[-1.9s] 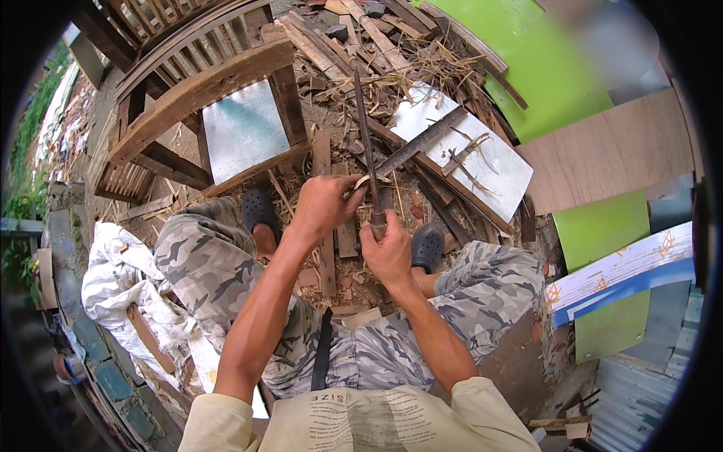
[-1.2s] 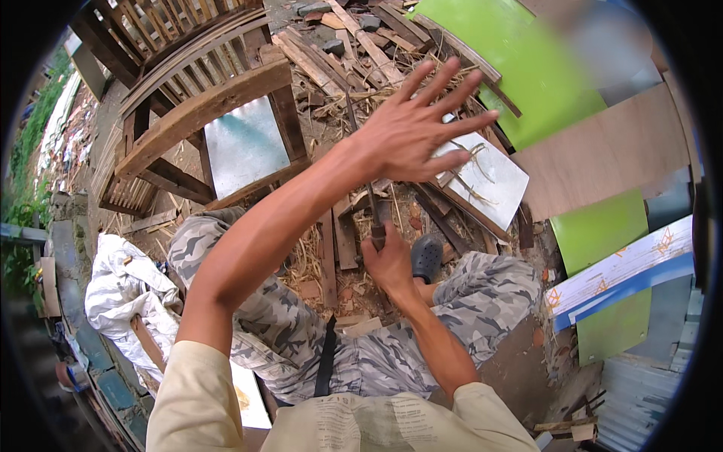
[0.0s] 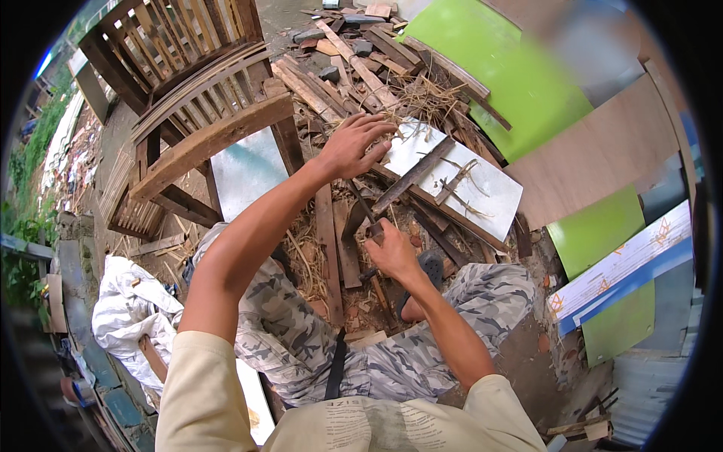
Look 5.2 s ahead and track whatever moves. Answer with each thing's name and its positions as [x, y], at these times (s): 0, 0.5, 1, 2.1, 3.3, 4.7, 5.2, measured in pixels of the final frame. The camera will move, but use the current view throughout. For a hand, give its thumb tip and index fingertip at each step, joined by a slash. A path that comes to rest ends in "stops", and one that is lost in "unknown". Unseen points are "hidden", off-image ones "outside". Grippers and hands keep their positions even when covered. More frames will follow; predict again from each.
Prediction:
long machete: [359, 199] [357, 218] [355, 220] [388, 240] [390, 236] [454, 176] [465, 150]
narrow dark bamboo strip: [351, 224] [365, 228] [375, 224] [327, 248] [328, 220] [351, 160] [351, 160]
left hand: [390, 145]/[396, 124] [370, 166]/[377, 138] [328, 205]/[340, 193] [306, 280]/[289, 281] [320, 261]/[309, 254] [379, 252]/[365, 244] [364, 275]/[352, 264]
right hand: [368, 240]/[377, 234] [366, 252]/[373, 238] [375, 248]/[378, 232] [392, 270]/[393, 262] [421, 261]/[422, 250] [440, 210]/[449, 215] [423, 173]/[432, 178]

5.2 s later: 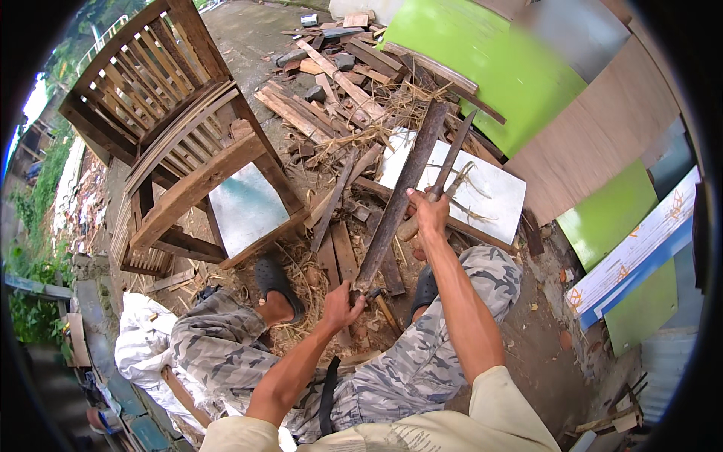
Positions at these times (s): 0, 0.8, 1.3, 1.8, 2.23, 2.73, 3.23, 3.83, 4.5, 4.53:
long machete: [452, 156] [353, 156] [387, 155] [330, 177] [336, 181] [341, 177] [345, 172] [345, 181] [343, 186] [346, 196]
wide dark bamboo slat: [401, 194] [330, 215] [323, 207] [336, 214] [351, 236] [355, 240] [359, 244] [358, 245] [348, 246] [347, 247]
left hand: [364, 297]/[352, 287] [326, 200]/[319, 193] [321, 205]/[318, 197] [335, 220]/[329, 209] [349, 243]/[342, 227] [354, 249]/[348, 230] [351, 249]/[351, 230] [355, 252]/[351, 233] [285, 142]/[285, 107] [300, 111]/[303, 68]
right hand: [410, 187]/[422, 191] [355, 220]/[363, 212] [384, 220]/[392, 215] [355, 260]/[369, 248] [352, 268]/[365, 256] [352, 264]/[365, 256] [354, 268]/[366, 262] [353, 264]/[365, 260] [360, 272]/[371, 268] [360, 271]/[371, 268]

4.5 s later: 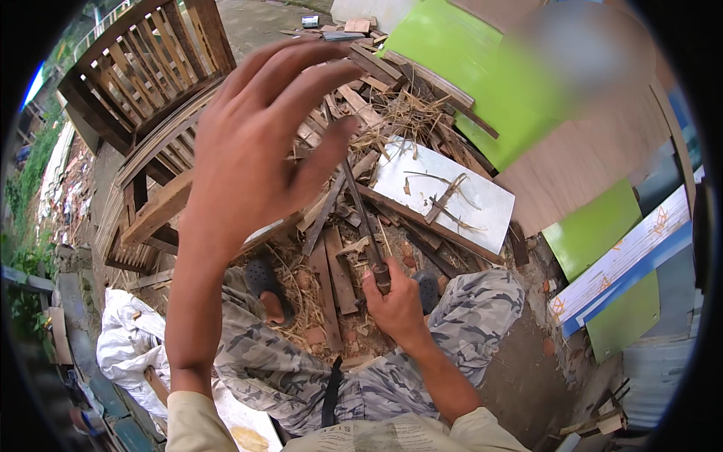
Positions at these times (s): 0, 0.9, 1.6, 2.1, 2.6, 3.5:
long machete: [356, 198] [344, 224] [358, 234] [364, 227] [365, 225] [345, 204]
wide dark bamboo slat: [356, 249] [340, 243] [343, 251] [349, 248] [352, 244] [345, 236]
left hand: [346, 112]/[356, 69] [391, 172]/[417, 132] [424, 159]/[465, 95] [427, 152]/[477, 97] [395, 158]/[429, 111] [375, 126]/[376, 101]
right hand: [367, 272]/[376, 270] [358, 274]/[365, 264] [364, 274]/[373, 268] [371, 270]/[379, 261] [371, 267]/[381, 254] [367, 250]/[374, 236]

